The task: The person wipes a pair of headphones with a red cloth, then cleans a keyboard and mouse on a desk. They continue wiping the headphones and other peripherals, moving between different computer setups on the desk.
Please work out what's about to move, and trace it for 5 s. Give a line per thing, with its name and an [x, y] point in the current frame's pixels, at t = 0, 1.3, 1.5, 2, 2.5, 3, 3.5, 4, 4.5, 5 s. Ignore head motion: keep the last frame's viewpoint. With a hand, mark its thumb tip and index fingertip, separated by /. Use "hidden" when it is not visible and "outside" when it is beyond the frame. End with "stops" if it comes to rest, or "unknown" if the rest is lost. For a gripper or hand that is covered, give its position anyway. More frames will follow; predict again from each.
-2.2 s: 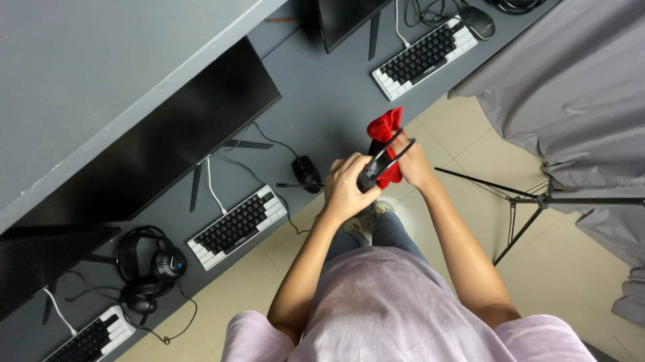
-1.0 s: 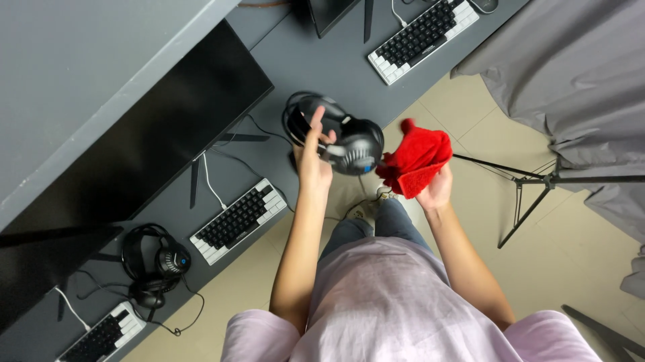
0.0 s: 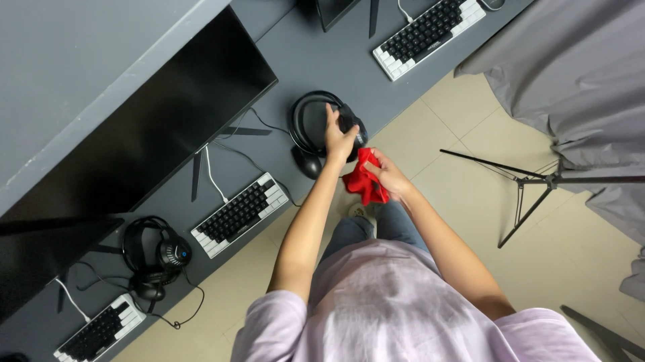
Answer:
red cloth: [366, 178] [496, 50] [552, 17] outside outside outside outside outside outside outside
left hand: [357, 125]/[328, 102] [502, 12]/[503, 15] outside outside outside outside outside outside outside outside
right hand: [365, 161]/[360, 154] [539, 44]/[519, 47] [580, 12]/[565, 11] outside outside outside outside outside outside outside

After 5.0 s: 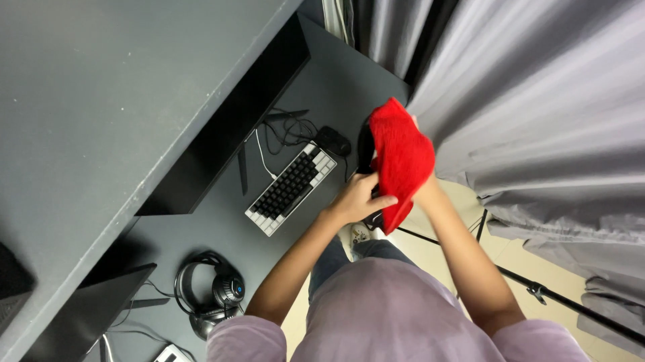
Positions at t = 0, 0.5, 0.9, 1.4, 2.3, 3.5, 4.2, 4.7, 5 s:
red cloth: [401, 159] [410, 161] [411, 184] [420, 168] [408, 182] [376, 233] [387, 195] [418, 183] [426, 174]
black over-ear headphones: [370, 171] [377, 196] [378, 163] [375, 154] [358, 156] [405, 175] [375, 148] [368, 158] [350, 146]
left hand: [396, 195]/[388, 180] [378, 199]/[380, 189] [352, 163]/[361, 156] [380, 178]/[376, 160] [374, 164]/[381, 149] [407, 208]/[381, 180] [352, 157]/[351, 149] [335, 163]/[356, 160] [319, 154]/[330, 144]
right hand: [387, 153]/[393, 137] [377, 171]/[371, 156] [384, 169]/[377, 172] [400, 156]/[409, 142] [373, 187]/[385, 149] [377, 184]/[363, 179] [375, 193]/[376, 180] [429, 158]/[411, 154] [451, 158]/[434, 143]

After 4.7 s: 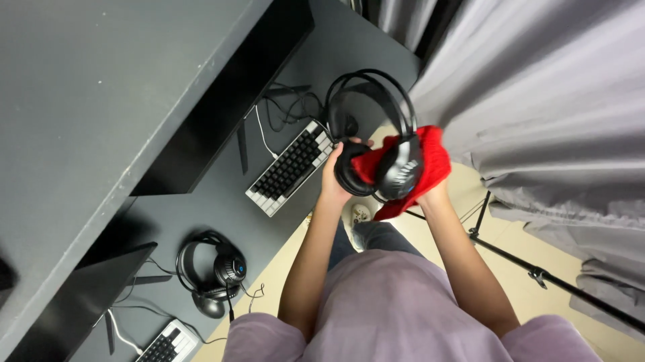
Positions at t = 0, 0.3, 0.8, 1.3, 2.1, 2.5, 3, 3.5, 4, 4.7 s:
red cloth: [425, 166] [435, 158] [386, 175] [369, 178] [430, 169] [394, 169] [389, 159] [388, 162] [412, 168] [388, 152]
black over-ear headphones: [373, 139] [355, 126] [400, 134] [375, 119] [376, 145] [380, 154] [379, 166] [378, 171] [380, 175] [363, 183]
left hand: [338, 144]/[360, 141] [321, 135]/[333, 124] [357, 164]/[345, 134] [335, 144]/[327, 126] [362, 162]/[350, 147] [375, 181]/[363, 154] [375, 184]/[364, 164] [379, 190]/[369, 160] [383, 184]/[376, 160] [392, 193]/[389, 177]
right hand: [438, 141]/[419, 135] [462, 141]/[445, 125] [359, 181]/[360, 154] [352, 203]/[352, 184] [400, 170]/[404, 157] [385, 170]/[393, 149] [373, 174]/[378, 139] [376, 175]/[377, 146] [391, 169]/[392, 149] [408, 131]/[399, 130]

